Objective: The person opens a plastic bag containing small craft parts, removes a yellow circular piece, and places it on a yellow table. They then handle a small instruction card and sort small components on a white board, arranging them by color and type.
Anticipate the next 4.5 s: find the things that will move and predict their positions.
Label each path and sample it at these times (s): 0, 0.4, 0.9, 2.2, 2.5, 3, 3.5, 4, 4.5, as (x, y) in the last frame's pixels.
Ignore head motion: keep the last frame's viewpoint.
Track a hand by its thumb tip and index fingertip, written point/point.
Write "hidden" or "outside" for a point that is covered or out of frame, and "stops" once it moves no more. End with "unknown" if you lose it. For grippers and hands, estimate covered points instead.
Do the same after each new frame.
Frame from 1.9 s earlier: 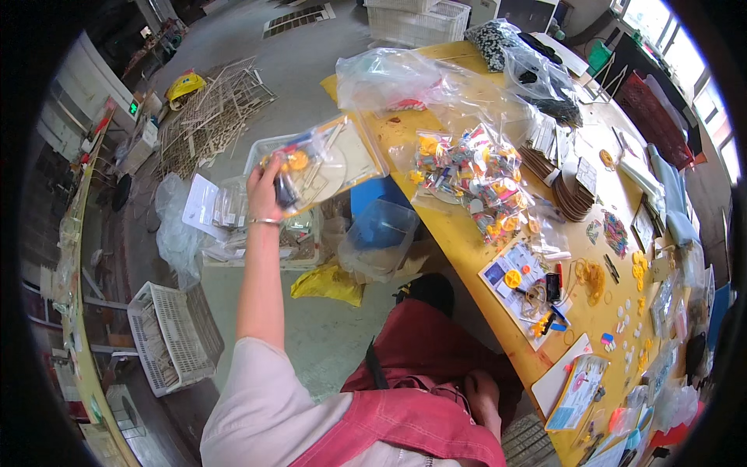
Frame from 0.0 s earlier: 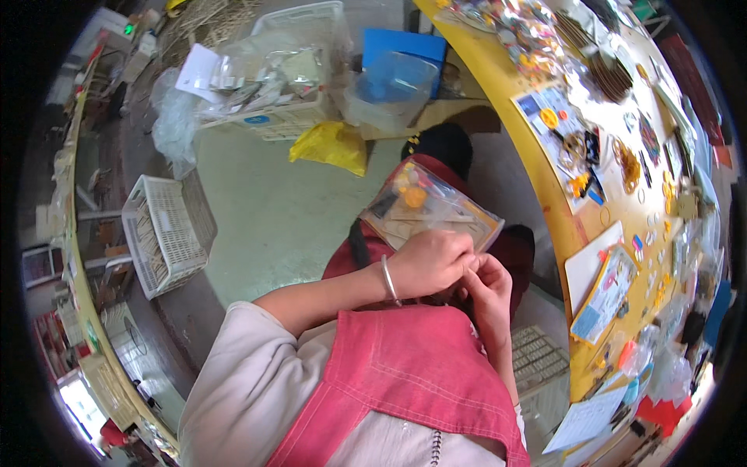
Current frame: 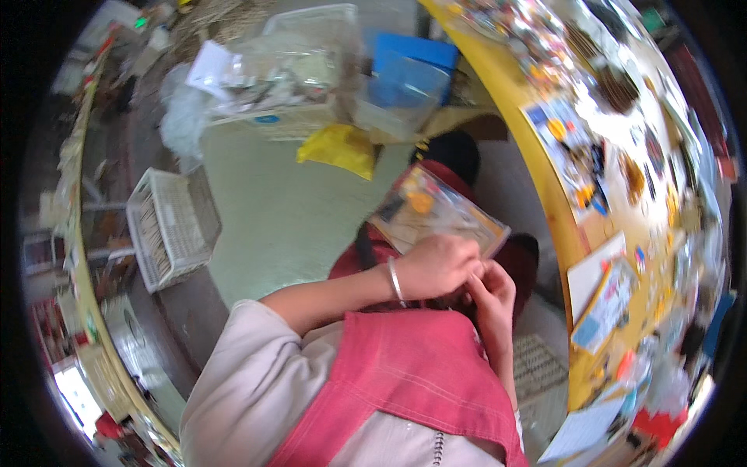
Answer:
large clear craft kit bag with wooden pieces: (438, 215) (417, 207) (410, 220) (416, 225) (415, 225) (438, 231) (435, 223) (436, 228) (436, 230)
small bag of colorful parts with yellow wheel: (420, 196) (396, 197) (391, 204) (395, 205) (392, 202) (417, 198) (422, 199) (432, 205) (442, 212)
left hand: (480, 269)/(469, 266) (472, 235)/(464, 237) (454, 266)/(439, 265) (447, 257)/(445, 251) (452, 260)/(451, 255) (395, 186)/(391, 170) (402, 190)/(402, 187) (410, 196)/(414, 198) (417, 196)/(429, 189)
right hand: (468, 274)/(471, 278) (468, 255)/(461, 240) (443, 276)/(445, 274) (470, 271)/(472, 277) (466, 271)/(472, 263) (449, 263)/(458, 223) (459, 250)/(456, 222) (450, 253)/(460, 226) (462, 245)/(465, 236)

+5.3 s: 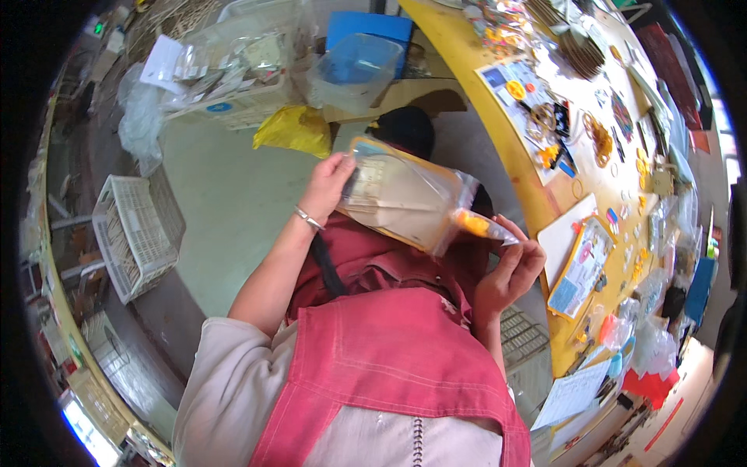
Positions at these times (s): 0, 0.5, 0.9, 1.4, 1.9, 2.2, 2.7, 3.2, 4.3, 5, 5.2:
large clear craft kit bag with wooden pieces: (403, 196) (395, 197) (388, 171) stops
small bag of colorful parts with yellow wheel: (482, 226) (476, 217) (425, 218) (428, 215) (426, 218) (425, 222) (429, 222) stops
left hand: (352, 159)/(360, 163) (349, 155)/(345, 142) (414, 178)/(436, 190) (420, 210)/(428, 183) (423, 219)/(430, 199) (421, 211)/(431, 194) (422, 223)/(434, 193) (424, 218)/(435, 195) (425, 216)/(434, 198) (419, 212)/(427, 191) (419, 221)/(427, 190)
right hand: (517, 244)/(516, 243) (518, 229)/(512, 222) (457, 251)/(463, 252) (440, 227)/(436, 210) (430, 233)/(432, 215) (438, 228)/(432, 215) (434, 230)/(428, 218) (439, 228)/(434, 216) (444, 231)/(435, 213) (446, 231)/(436, 211) (451, 228)/(439, 210)

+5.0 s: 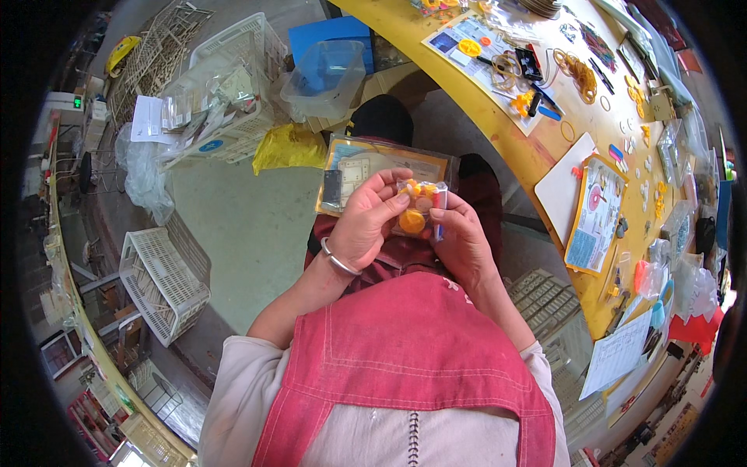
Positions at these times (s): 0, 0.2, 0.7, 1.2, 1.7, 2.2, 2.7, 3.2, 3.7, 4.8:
small bag of colorful parts with yellow wheel: (420, 208) (420, 207) (421, 207) (418, 202) (411, 204) (397, 198) (410, 199) (410, 198) (411, 199) (420, 195)
left hand: (404, 195)/(410, 173) (406, 204)/(409, 172) (412, 208)/(418, 177) (399, 200)/(407, 177) (390, 188)/(391, 179) (372, 174)/(372, 165) (378, 177)/(379, 168) (379, 172)/(376, 167) (378, 181)/(379, 169) (366, 166)/(368, 154)
right hand: (436, 208)/(423, 190) (440, 204)/(425, 189) (433, 201)/(423, 195) (447, 195)/(429, 191) (429, 206)/(429, 189) (423, 201)/(420, 182) (440, 192)/(436, 182) (439, 187)/(438, 182) (439, 188)/(438, 180) (449, 194)/(445, 184)

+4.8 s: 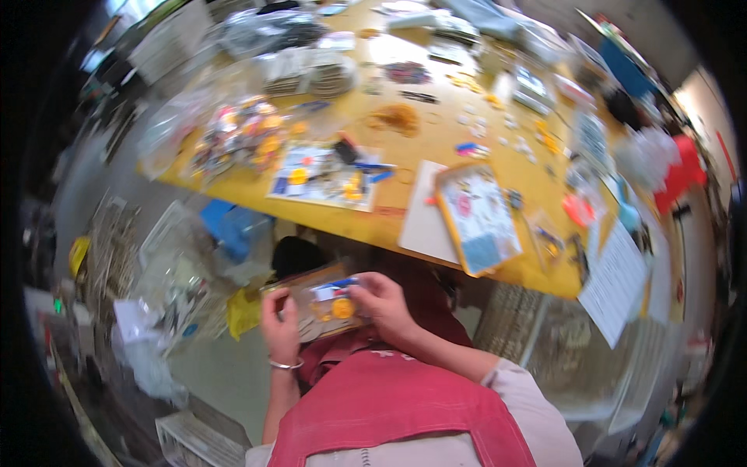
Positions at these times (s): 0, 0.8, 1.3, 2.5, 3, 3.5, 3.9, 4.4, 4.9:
small bag of colorful parts with yellow wheel: (334, 301) (355, 284) (352, 282) (349, 283) (351, 282) (357, 282) (368, 275) stops
left hand: (290, 301)/(287, 292) (310, 315)/(292, 295) (300, 317)/(285, 295) (296, 317)/(282, 293) (296, 317)/(281, 292) (294, 319)/(275, 296) (286, 316)/(263, 295) (359, 291)/(345, 275) (330, 292)/(324, 294)
right hand: (352, 288)/(348, 282) (374, 272)/(369, 268) (370, 271)/(367, 270) (367, 271)/(364, 269) (372, 270)/(370, 269) (378, 269)/(373, 269) (389, 264)/(388, 261) (399, 260)/(398, 255) (395, 261)/(396, 260)

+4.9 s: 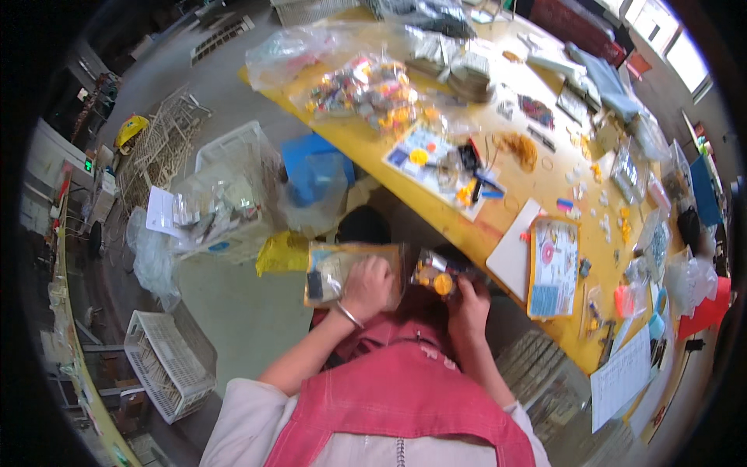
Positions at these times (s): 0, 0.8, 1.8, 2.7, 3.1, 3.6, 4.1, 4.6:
large clear craft kit bag with wooden pieces: (350, 274) (352, 270) (360, 266) (250, 30) (281, 64) (296, 58) stops
small bag of colorful parts with yellow wheel: (437, 274) (409, 287) (365, 255) (249, 5) hidden hidden hidden hidden
left hand: (390, 275)/(384, 274) (383, 278)/(375, 276) (352, 260)/(346, 264) (229, 11)/(229, 18) (302, 53)/(299, 54) (300, 22)/(302, 14) (527, 205)/(523, 190) (536, 196)/(529, 193)
right hand: (464, 274)/(465, 273) (426, 277)/(427, 274) (379, 275)/(386, 245) (436, 284)/(442, 268) (431, 294)/(439, 281) (461, 310)/(468, 304) (528, 360)/(530, 354) (534, 376)/(536, 371)

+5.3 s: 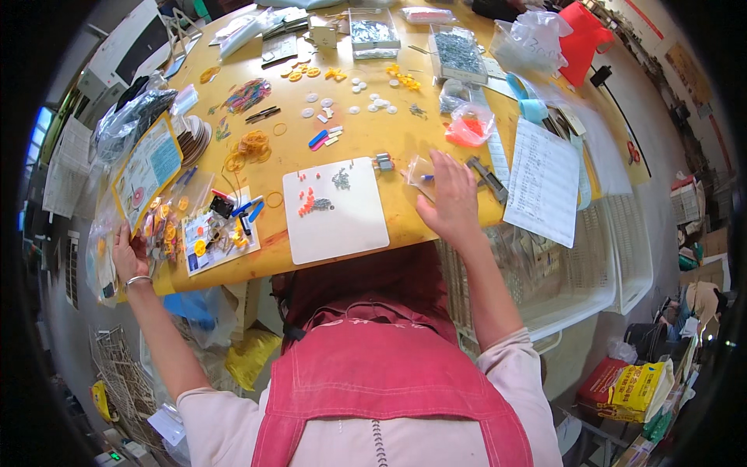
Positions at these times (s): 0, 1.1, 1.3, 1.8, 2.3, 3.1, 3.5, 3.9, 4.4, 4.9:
yellow-bordered instruction card: (147, 173) (149, 216) (149, 216) (149, 216) (149, 216) (142, 213) (151, 223) (142, 273) (158, 291) (162, 285)
small clear bag with blue and yellow parts: (421, 176) (469, 218) (460, 239) (432, 240) (438, 236) (431, 233) (431, 236) (440, 243) (438, 242) (438, 237)
left hand: (124, 224)/(126, 222) (438, 227)/(447, 220) (433, 234)/(439, 236) (407, 236)/(412, 240) (193, 246)/(183, 240) (138, 253)/(137, 250) (130, 257)/(130, 249) (136, 257)/(146, 261) (164, 252)/(178, 260) (170, 249)/(182, 257)
right hand: (427, 196)/(436, 152) (499, 206)/(481, 168) (486, 227)/(468, 185) (452, 213)/(436, 191) (465, 209)/(450, 185) (458, 204)/(445, 186) (458, 205)/(445, 187) (464, 213)/(453, 194) (462, 215)/(447, 197) (461, 208)/(446, 194)

